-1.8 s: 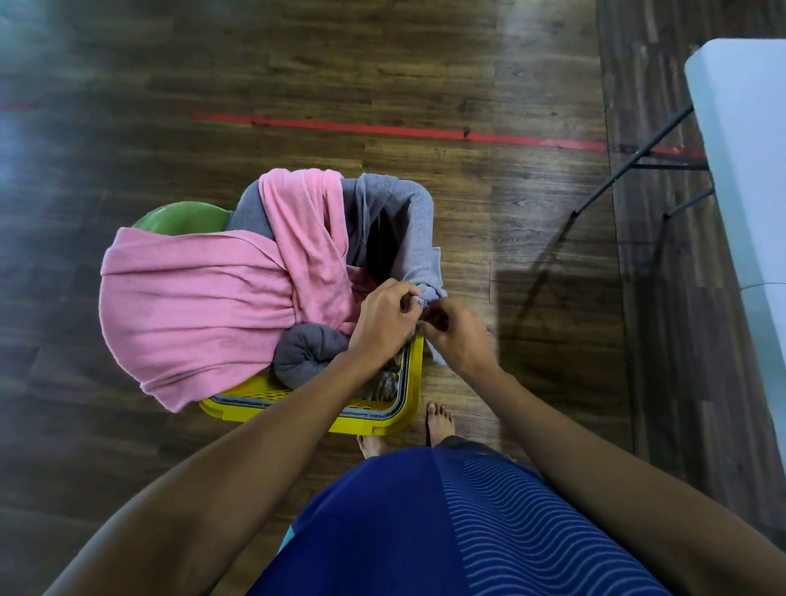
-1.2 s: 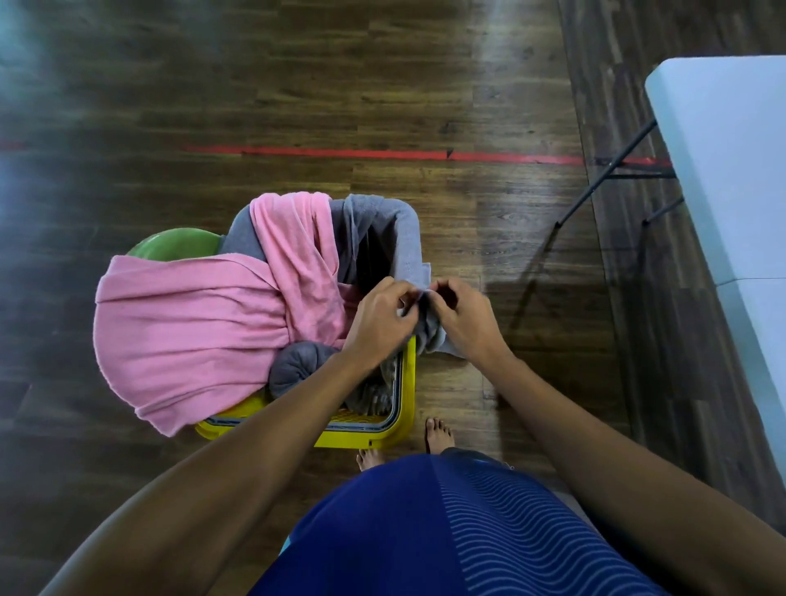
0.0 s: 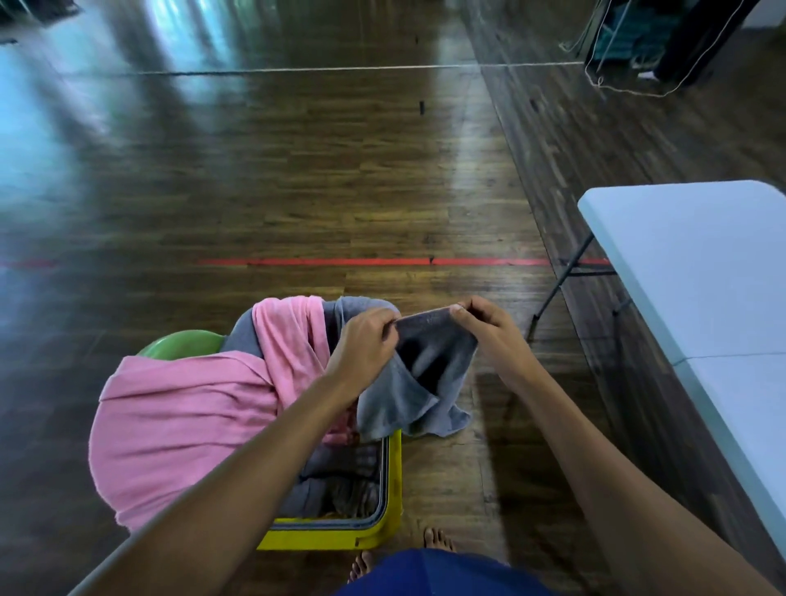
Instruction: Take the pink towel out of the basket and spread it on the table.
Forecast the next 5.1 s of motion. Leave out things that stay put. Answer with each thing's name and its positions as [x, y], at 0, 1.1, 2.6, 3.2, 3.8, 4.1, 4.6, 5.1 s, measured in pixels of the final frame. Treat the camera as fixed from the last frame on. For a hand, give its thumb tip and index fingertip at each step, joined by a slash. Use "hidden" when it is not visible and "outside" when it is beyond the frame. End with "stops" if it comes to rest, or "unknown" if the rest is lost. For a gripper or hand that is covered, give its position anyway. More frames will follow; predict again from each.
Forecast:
grey towel: [415, 379] [427, 349] [430, 353] [437, 346] [430, 326] [430, 336] [431, 330] [446, 321]
left hand: [390, 325]/[397, 328] [382, 282]/[388, 281] [440, 263]/[442, 271] [432, 237]/[442, 247] [406, 244]/[412, 261] [430, 218]/[443, 232] [416, 232]/[425, 246] [386, 211]/[401, 220]
right hand: [451, 308]/[454, 327] [498, 270]/[505, 297] [446, 247]/[440, 254] [431, 228]/[432, 247] [495, 190]/[497, 212] [428, 208]/[429, 234] [470, 198]/[463, 217] [496, 174]/[486, 195]

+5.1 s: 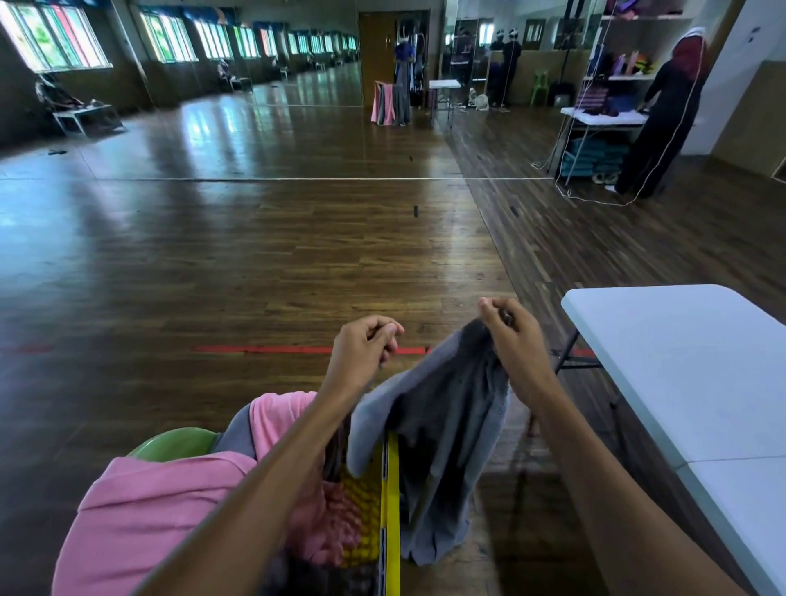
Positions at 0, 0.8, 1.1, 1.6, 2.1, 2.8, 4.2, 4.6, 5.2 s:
grey towel: [445, 430] [451, 432] [443, 435] [449, 419] [450, 421] [542, 362] [589, 209] [603, 221] [675, 246]
left hand: [389, 325]/[402, 334] [430, 362]/[435, 365] [427, 322]/[437, 321] [396, 339]/[402, 353] [430, 316]/[434, 329] [543, 272]/[540, 285] [536, 124]/[541, 130] [532, 164]/[536, 168] [576, 252]/[580, 252]
right hand: [483, 299]/[476, 315] [485, 293]/[486, 294] [433, 320]/[432, 322] [479, 298]/[474, 306] [466, 295]/[468, 313] [564, 274]/[565, 279] [663, 136]/[654, 138] [692, 182]/[685, 184] outside

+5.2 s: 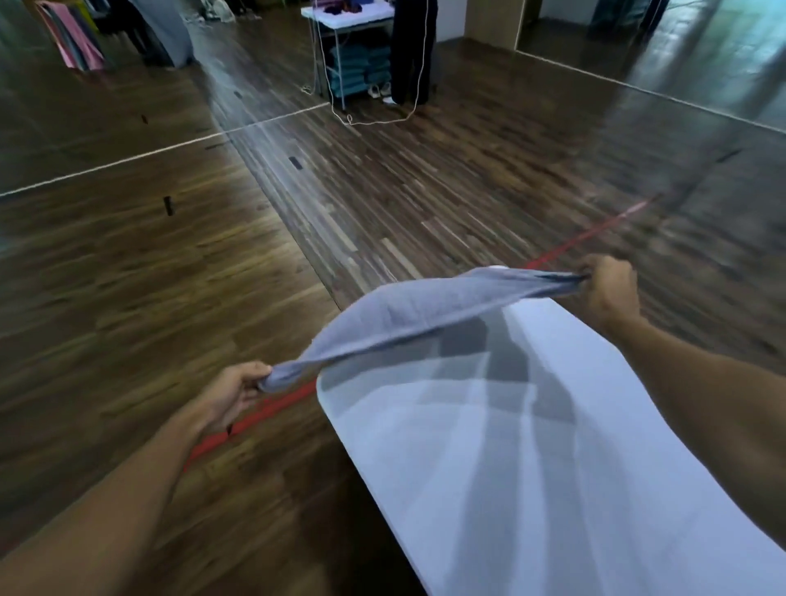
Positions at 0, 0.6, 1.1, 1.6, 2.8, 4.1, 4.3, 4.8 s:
grey towel: [411, 307] [459, 388] [451, 381] [450, 355] outside outside stops
left hand: [268, 375]/[272, 377] [399, 542]/[391, 564] [444, 487]/[424, 491] [455, 478]/[412, 446] outside outside outside outside
right hand: [582, 295]/[575, 284] [678, 429]/[659, 397] [582, 393]/[609, 391] [549, 416]/[552, 383] outside outside outside outside

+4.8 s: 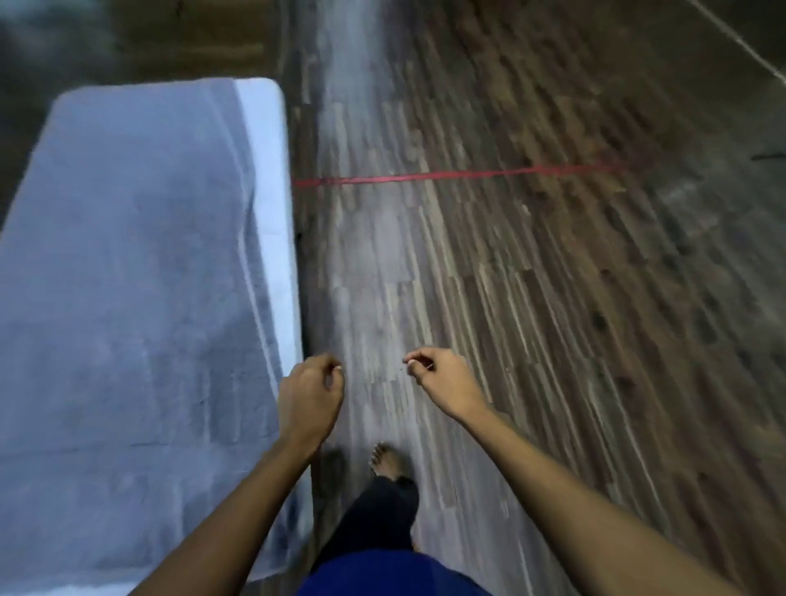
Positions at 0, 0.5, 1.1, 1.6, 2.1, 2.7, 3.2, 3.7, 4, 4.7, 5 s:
grey towel: [135, 289] [135, 289] [142, 290] [160, 285] [160, 287] [158, 288] [163, 311] [166, 306] [163, 299] [174, 296] [158, 310]
left hand: [336, 369]/[339, 371] [284, 436]/[273, 435] [323, 454]/[304, 443] [305, 358]/[291, 349] [310, 363]/[304, 357] [306, 251]/[300, 242] [302, 194]/[280, 192] [296, 175]/[294, 181] [301, 146]/[279, 148] [293, 115]/[293, 116] [284, 117]/[283, 120]
right hand: [412, 363]/[403, 365] [287, 367]/[275, 375] [281, 332]/[280, 337] [293, 325]/[288, 333] [294, 243]/[292, 243] [288, 213]/[282, 219] [300, 176]/[297, 178] [271, 129]/[261, 136] [281, 106]/[274, 112] [293, 80]/[288, 87] [283, 90]/[281, 95]

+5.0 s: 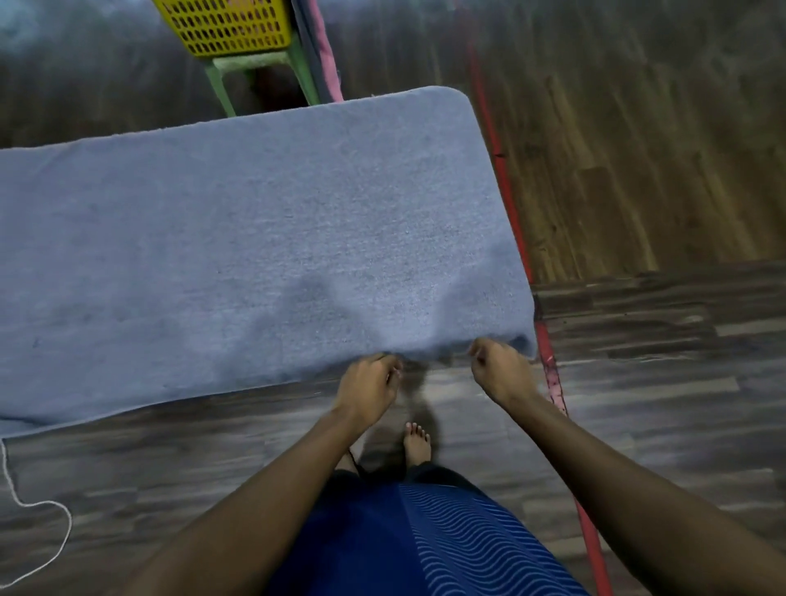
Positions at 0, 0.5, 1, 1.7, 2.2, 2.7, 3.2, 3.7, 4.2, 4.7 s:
grey towel: [233, 252] [279, 252] [279, 252] [279, 252] [279, 252] outside [23, 222] [13, 212] [18, 205] [21, 206]
left hand: [392, 371]/[399, 368] [129, 411]/[141, 406] outside outside outside outside outside outside outside outside
right hand: [478, 360]/[472, 356] [202, 370]/[206, 374] outside outside outside outside outside outside outside outside

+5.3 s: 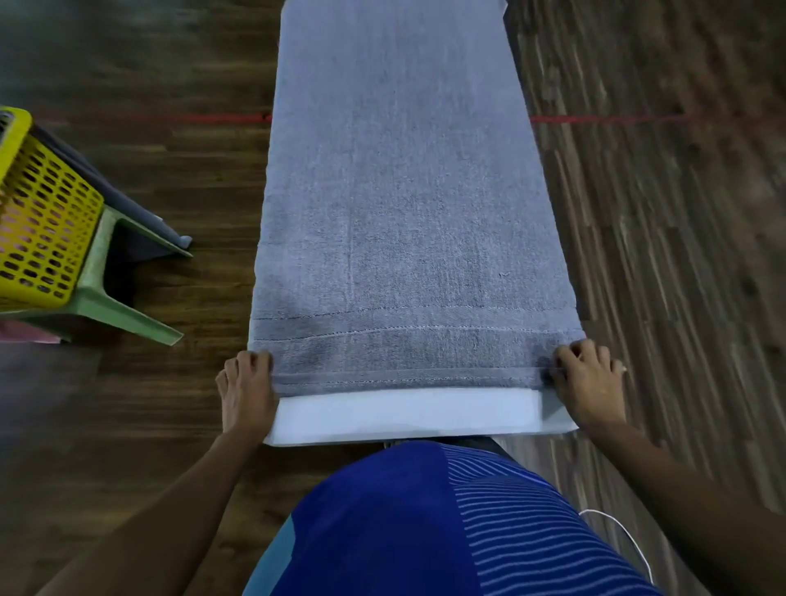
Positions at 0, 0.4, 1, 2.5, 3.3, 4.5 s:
left hand: [261, 392]/[266, 374] [282, 404]/[282, 385] [278, 384]/[279, 392] [272, 383]/[278, 360] [272, 366]/[271, 360] [274, 385]/[276, 356]
right hand: [560, 379]/[563, 370] [551, 396]/[552, 377] [555, 368]/[550, 368] [567, 381]/[556, 361] [562, 360]/[555, 355] [553, 383]/[546, 355]

